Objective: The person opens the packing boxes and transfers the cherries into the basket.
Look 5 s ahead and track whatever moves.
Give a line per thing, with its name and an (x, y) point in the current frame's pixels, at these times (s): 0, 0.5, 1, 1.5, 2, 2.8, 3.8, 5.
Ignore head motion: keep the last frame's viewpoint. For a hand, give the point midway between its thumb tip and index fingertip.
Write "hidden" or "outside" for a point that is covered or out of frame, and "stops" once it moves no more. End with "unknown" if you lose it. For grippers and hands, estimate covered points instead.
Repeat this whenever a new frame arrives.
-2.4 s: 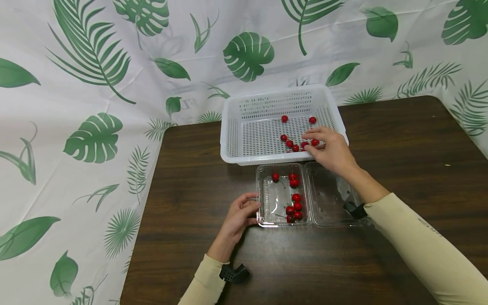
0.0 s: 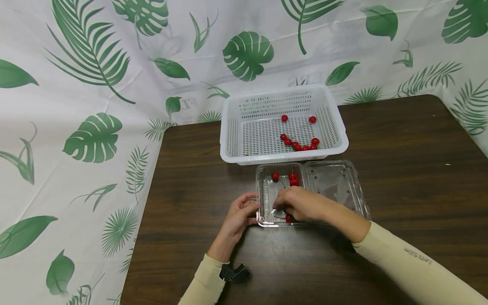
dark red cherry: hidden (281, 201) (282, 187) (292, 157) (301, 147) (306, 144) (288, 147) (288, 147)
right hand: (281, 210) (279, 203) (281, 189) (294, 154) (304, 144) (307, 144) (283, 212) (280, 212)

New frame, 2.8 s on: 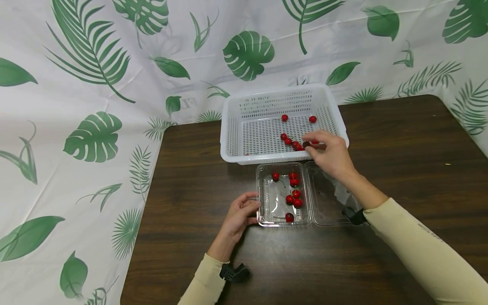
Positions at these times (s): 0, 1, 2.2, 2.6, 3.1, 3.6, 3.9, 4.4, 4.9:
dark red cherry: (307, 144) (289, 147) stops
red cherry: (289, 218) (289, 218) (282, 213) (277, 201) (279, 179) (293, 156) (300, 147) (307, 146) (305, 148)
right hand: (307, 144) (284, 212) (280, 212) (275, 201) (281, 180) (295, 156) (303, 148) (308, 147) (312, 144)

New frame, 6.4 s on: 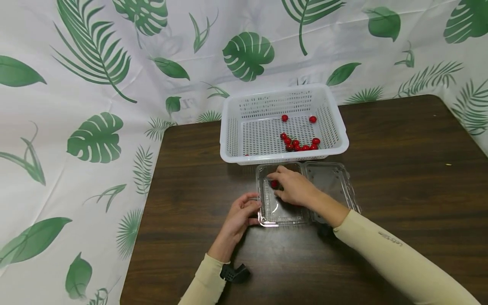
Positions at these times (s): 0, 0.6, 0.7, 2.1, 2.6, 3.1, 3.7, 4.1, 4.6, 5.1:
red cherry: (274, 184) (273, 190) (272, 190) (299, 148) (305, 144) stops
pair of red cherries: (292, 200) (292, 200) (292, 200) (292, 200) (292, 200) (292, 200) (292, 200) (287, 203) (281, 206) (278, 201)
right hand: (273, 185) (272, 192) (271, 192) (299, 150) (305, 145) (307, 145) (288, 203) (290, 208) (280, 208) (276, 203)

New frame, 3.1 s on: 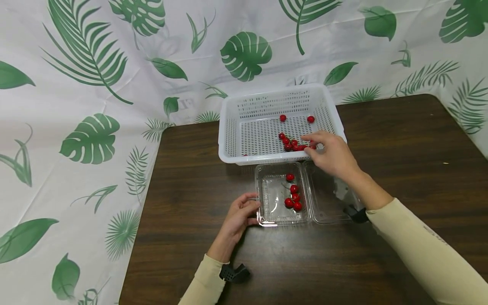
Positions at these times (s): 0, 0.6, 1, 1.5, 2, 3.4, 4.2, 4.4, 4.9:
pair of red cherries: (292, 201) (292, 201) (286, 203) (280, 205) (277, 200) (303, 142) (307, 144) hidden hidden
right hand: (306, 145) (287, 202) (288, 208) (278, 208) (274, 203) (302, 144) (306, 144) (306, 144) (284, 176)

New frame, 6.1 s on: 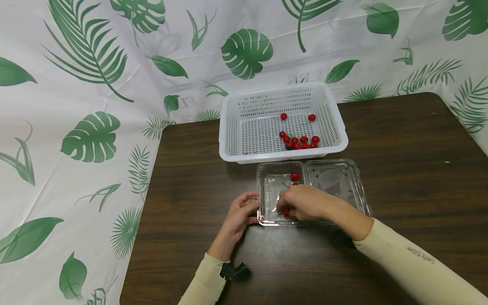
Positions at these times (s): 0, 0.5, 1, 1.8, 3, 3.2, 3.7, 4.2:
red cherry: (287, 213) (281, 191) (291, 162) (309, 144) hidden hidden hidden hidden
right hand: (287, 213) (281, 194) (293, 163) (311, 145) (282, 182) (284, 188) (290, 194) (281, 199)

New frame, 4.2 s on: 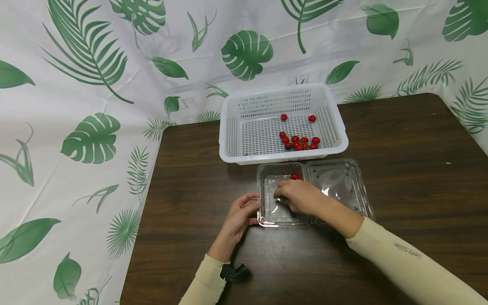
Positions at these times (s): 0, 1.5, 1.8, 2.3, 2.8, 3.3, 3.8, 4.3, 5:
right hand: (282, 200) (304, 146) (310, 143) (314, 142) (309, 146) (286, 182) (291, 189) stops

